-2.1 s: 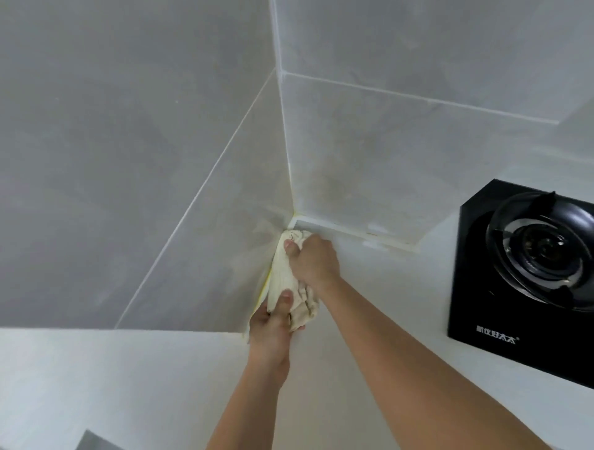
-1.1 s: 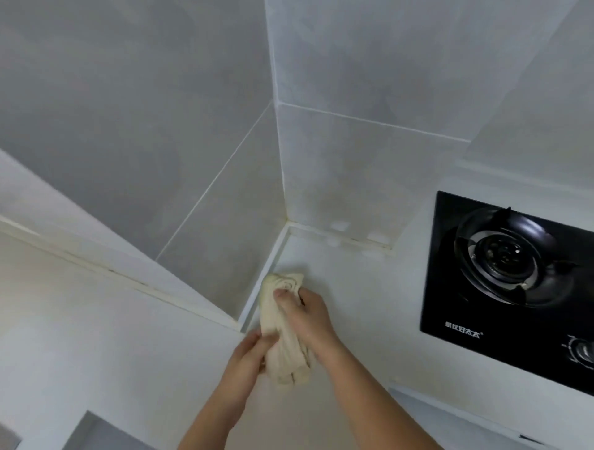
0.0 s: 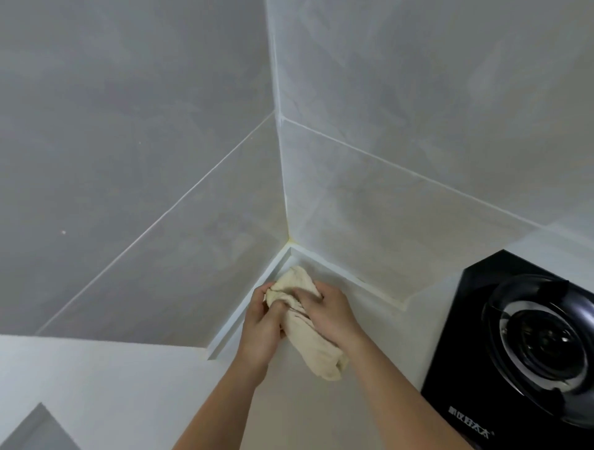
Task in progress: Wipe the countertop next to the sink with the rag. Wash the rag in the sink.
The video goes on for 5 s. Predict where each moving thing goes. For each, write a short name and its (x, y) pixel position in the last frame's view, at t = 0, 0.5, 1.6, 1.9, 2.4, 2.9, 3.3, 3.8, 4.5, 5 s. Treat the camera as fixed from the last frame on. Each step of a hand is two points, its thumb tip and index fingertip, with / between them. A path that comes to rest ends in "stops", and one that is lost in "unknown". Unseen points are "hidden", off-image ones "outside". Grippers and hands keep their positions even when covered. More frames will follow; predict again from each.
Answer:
cream cloth rag: (303, 323) (290, 278) (282, 288) (291, 283) (349, 317) (452, 395) (495, 422) outside outside outside
left hand: (284, 305)/(288, 288) (286, 283)/(296, 281) (274, 296)/(287, 295) (289, 279)/(300, 284) (356, 304)/(357, 324) (455, 356)/(455, 375) (469, 348)/(503, 383) outside outside outside
right hand: (294, 287)/(302, 305) (298, 249)/(304, 271) (288, 251)/(295, 259) (306, 249)/(303, 261) (381, 291)/(366, 303) (470, 369)/(468, 365) (530, 398)/(550, 388) outside outside outside

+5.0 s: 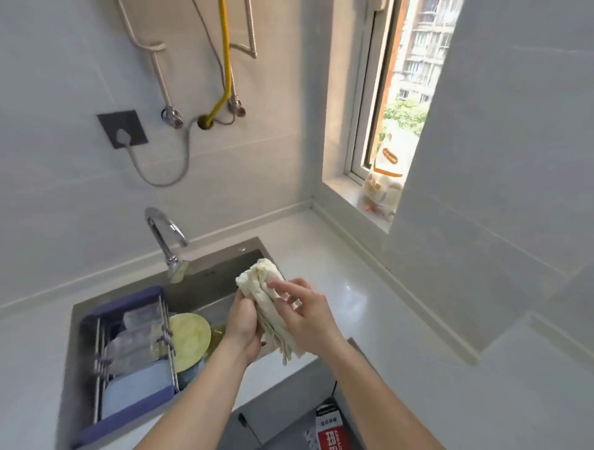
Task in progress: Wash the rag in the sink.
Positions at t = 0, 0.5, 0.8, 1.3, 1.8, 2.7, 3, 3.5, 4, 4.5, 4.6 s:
cream cloth rag: (265, 304) (178, 289) (178, 295) (184, 270) (184, 279) (187, 281) (179, 282) (171, 289) (190, 286) (183, 282) (183, 281)
chrome faucet lever: (179, 272) (179, 272) (179, 272) (172, 270) (168, 274) (161, 269) stops
left hand: (260, 285)/(273, 281) (172, 271)/(179, 267) (173, 287)/(170, 279) (164, 268)/(164, 259) (171, 276)/(167, 270) (178, 282)/(177, 272) (168, 289)/(167, 277) (172, 274)/(170, 267) (176, 270)/(181, 266) (185, 264)/(185, 264) (187, 270)/(183, 268)
right hand: (275, 297)/(266, 285) (174, 290)/(184, 262) (185, 271)/(184, 270) (186, 263)/(185, 264) (187, 272)/(184, 272) (197, 276)/(197, 272) (188, 278)/(185, 275) (176, 271)/(175, 274) (202, 265)/(201, 272) (187, 280)/(187, 274) (182, 289)/(179, 279)

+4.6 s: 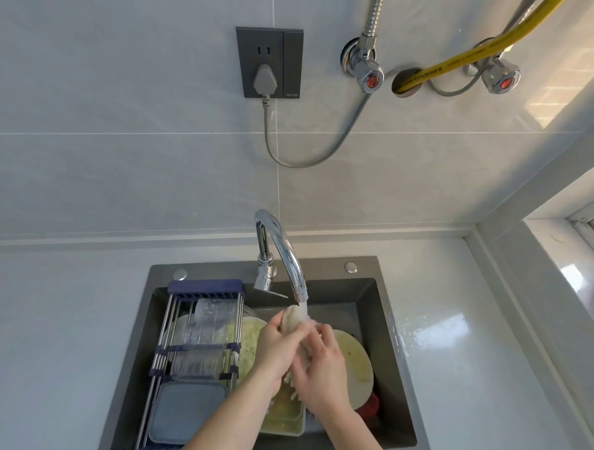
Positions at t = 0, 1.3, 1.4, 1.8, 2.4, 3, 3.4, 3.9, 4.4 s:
cream cloth rag: (296, 334) (314, 331) (305, 331) (300, 330) (288, 343) (279, 359) (284, 355) (276, 352) (259, 350)
left hand: (306, 319)/(299, 307) (289, 293)/(293, 299) (292, 294)/(296, 301) (265, 327)/(274, 314) (297, 368)/(286, 350) (285, 376)/(292, 350) (267, 368)/(272, 349) (263, 366)/(267, 334) (255, 362)/(271, 347)
right hand: (293, 349)/(292, 328) (297, 341)/(311, 317) (288, 342)/(300, 312) (295, 319)/(308, 307) (275, 360)/(294, 321) (301, 358)/(286, 316) (302, 362)/(299, 350) (288, 383)/(290, 369) (289, 393)/(268, 342)

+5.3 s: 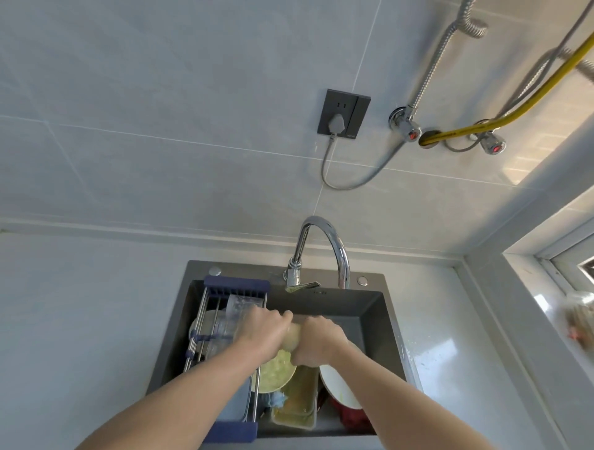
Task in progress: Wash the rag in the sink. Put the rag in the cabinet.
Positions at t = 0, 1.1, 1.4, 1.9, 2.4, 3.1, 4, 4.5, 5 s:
cream cloth rag: (291, 336) (274, 328) (289, 319) (296, 316) (307, 328) (359, 334) outside hidden hidden
left hand: (265, 335)/(281, 316) (268, 348)/(280, 331) (282, 361)/(280, 304) (269, 321)/(286, 296) (283, 353)/(297, 317) (356, 363)/(349, 324) outside unknown
right hand: (301, 357)/(306, 344) (301, 378)/(285, 321) (306, 321)/(299, 283) (292, 342)/(298, 331) (310, 356)/(315, 346) (371, 351)/(387, 307) unknown

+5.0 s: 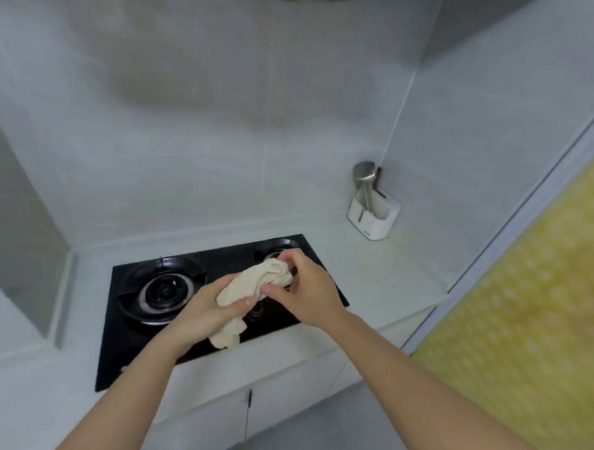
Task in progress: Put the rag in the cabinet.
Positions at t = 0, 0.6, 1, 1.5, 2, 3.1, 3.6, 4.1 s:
cream cloth rag: (249, 289) (350, 198) (401, 114) (453, 69) outside outside outside outside
left hand: (256, 298)/(255, 277) (357, 206)/(350, 193) (409, 124)/(397, 100) (463, 78)/(455, 48) outside outside outside outside
right hand: (263, 287)/(278, 264) (359, 200)/(369, 184) (426, 113)/(420, 113) (469, 68)/(466, 70) outside outside outside outside

